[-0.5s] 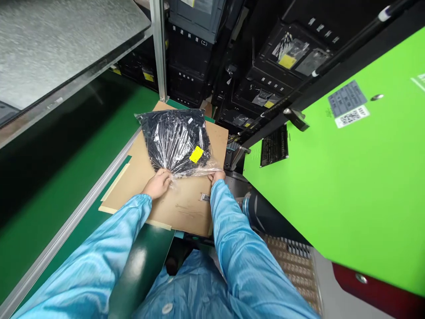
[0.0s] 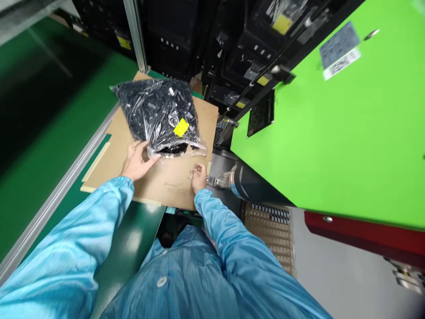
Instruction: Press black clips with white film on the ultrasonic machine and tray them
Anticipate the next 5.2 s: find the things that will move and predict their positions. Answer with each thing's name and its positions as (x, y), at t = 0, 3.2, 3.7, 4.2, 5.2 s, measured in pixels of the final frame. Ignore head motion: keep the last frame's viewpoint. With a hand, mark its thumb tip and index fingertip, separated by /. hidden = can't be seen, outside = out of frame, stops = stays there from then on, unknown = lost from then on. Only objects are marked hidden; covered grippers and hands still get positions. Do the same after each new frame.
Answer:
clear plastic bag of black clips: (159, 115) (163, 129) (163, 125) (165, 127) (163, 116)
left hand: (158, 161)/(148, 142) (135, 99)/(135, 100) (145, 91)/(149, 97) (133, 101)/(135, 110) unknown
right hand: (195, 169)/(197, 166) (191, 99)/(192, 102) (182, 94)/(182, 101) (196, 104)/(194, 111) unknown

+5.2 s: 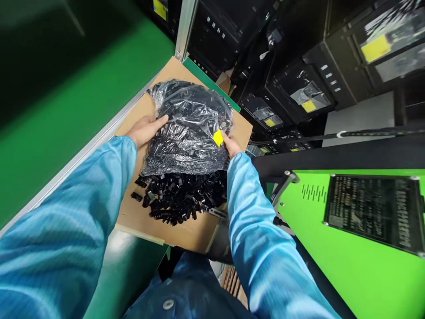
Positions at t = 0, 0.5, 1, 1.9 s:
clear plastic bag of black clips: (191, 131) (192, 124) (195, 119) (194, 116)

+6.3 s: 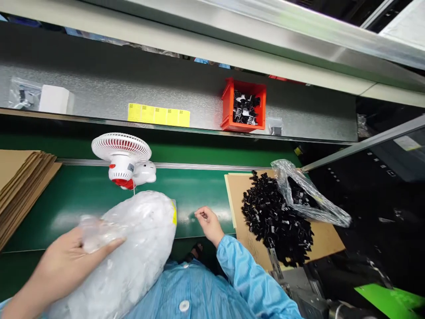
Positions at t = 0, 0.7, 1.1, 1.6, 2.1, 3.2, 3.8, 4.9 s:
clear plastic bag of white film pieces: (123, 257) (187, 216) (187, 215) (187, 213) (187, 212) (189, 211) (191, 212) (181, 211)
left hand: (129, 231)/(123, 226) (191, 210)/(187, 196) (184, 208)/(182, 196) (186, 212)/(191, 204) (187, 209)/(190, 204) (193, 204)/(197, 203) (192, 211)/(195, 204) (189, 198)/(192, 199)
right hand: (197, 212)/(196, 213) (202, 219)/(200, 209) (192, 210)/(190, 200) (195, 201)/(195, 202) (191, 211)/(193, 205) (201, 205)/(199, 207) (202, 206)/(200, 208) (198, 214)/(197, 216)

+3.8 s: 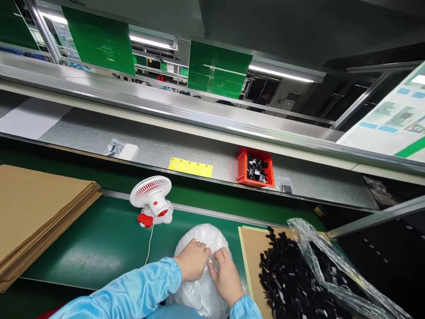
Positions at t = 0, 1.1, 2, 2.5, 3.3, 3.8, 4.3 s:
clear plastic bag of white film pieces: (202, 268) (193, 264) (198, 271) (192, 271) (209, 275) (204, 271) (203, 273)
left hand: (203, 267)/(206, 259) (201, 249)/(203, 252) (190, 263)/(189, 258) (185, 272)/(182, 255) (180, 279)/(172, 282) (180, 266)/(180, 265) outside
right hand: (214, 263)/(212, 264) (210, 270)/(209, 273) (201, 275)/(202, 253) (200, 267)/(203, 255) (281, 270)/(268, 265) (212, 292)/(201, 278) outside

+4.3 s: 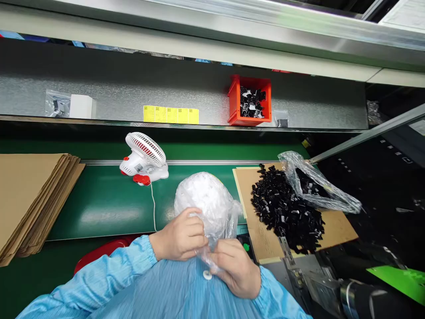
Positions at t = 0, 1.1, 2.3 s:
clear plastic bag of white film pieces: (205, 209) (207, 211) (212, 221)
left hand: (203, 249)/(208, 246) (194, 268)/(193, 277) (178, 162)/(173, 153)
right hand: (212, 268)/(198, 253) (238, 165)/(244, 145) (228, 260)/(235, 258)

